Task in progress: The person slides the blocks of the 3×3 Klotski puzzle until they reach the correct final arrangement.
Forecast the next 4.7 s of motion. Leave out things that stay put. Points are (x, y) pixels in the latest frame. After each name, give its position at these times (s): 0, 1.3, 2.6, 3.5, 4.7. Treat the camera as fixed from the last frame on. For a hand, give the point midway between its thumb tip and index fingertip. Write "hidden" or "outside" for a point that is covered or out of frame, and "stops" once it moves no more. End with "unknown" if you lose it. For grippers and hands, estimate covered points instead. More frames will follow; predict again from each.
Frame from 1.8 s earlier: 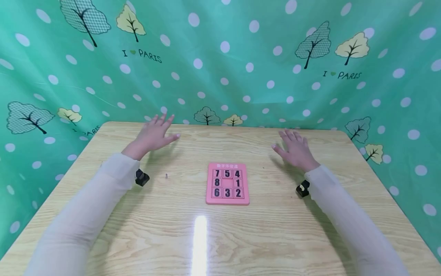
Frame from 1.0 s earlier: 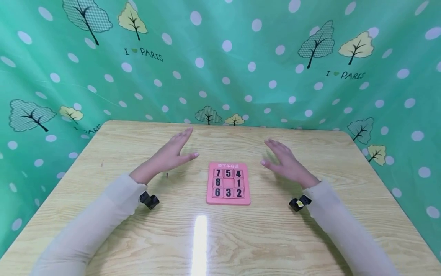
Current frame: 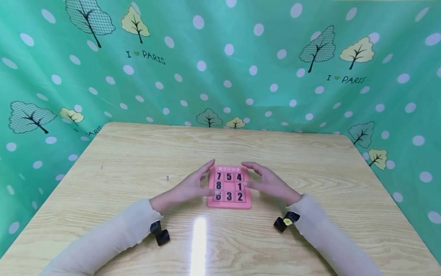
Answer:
pink number 5 tile: (229, 176) (229, 176) (229, 181) (229, 186) (230, 186)
right hand: (240, 174) (230, 178) (230, 182) (229, 186) (220, 174)

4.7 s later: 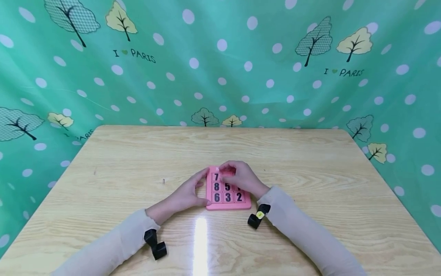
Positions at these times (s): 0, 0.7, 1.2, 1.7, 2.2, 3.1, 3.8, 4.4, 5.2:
pink number 7 tile: (216, 177) (216, 177) (216, 177) (217, 176) (222, 177) (226, 177) stops
right hand: (217, 175) (208, 177) (208, 177) (209, 178) (214, 178) (222, 176) (218, 188) (218, 188) (217, 184)

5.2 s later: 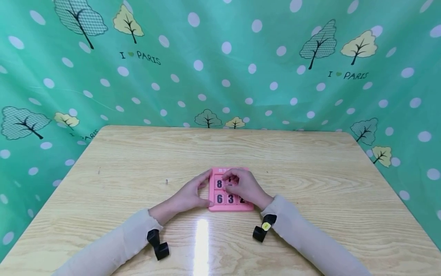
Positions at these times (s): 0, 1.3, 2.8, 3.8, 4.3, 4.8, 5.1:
right hand: (221, 185) (220, 180) (222, 201) (221, 201) (220, 199) (220, 195) (220, 193)

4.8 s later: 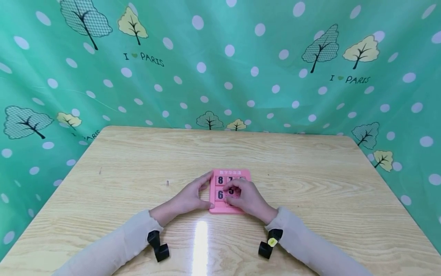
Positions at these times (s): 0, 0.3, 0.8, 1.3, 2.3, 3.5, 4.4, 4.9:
right hand: (222, 197) (222, 195) (221, 192) (222, 193) (235, 202) stops

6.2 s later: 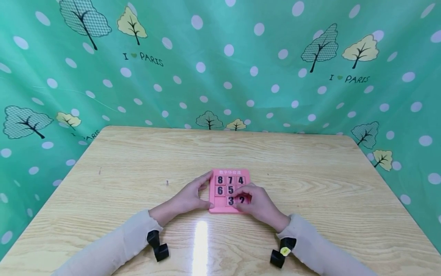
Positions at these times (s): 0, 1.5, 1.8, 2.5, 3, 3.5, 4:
right hand: (230, 204) (219, 193) (220, 192) (233, 202) (234, 203) (232, 203) (230, 203)

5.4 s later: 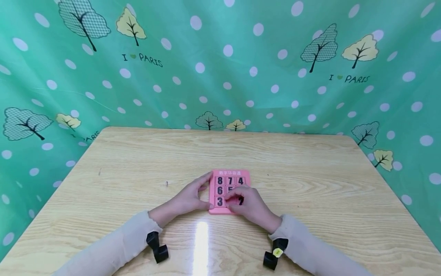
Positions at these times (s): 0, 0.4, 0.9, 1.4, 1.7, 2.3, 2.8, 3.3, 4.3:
pink number 2 tile: (241, 202) (241, 202) (241, 202) (241, 202) (241, 202) (239, 202) (235, 202) (231, 202) (230, 201)
right hand: (223, 205) (223, 205) (231, 202) (245, 202) (246, 203) (243, 204) (239, 203) (234, 204) (243, 192)

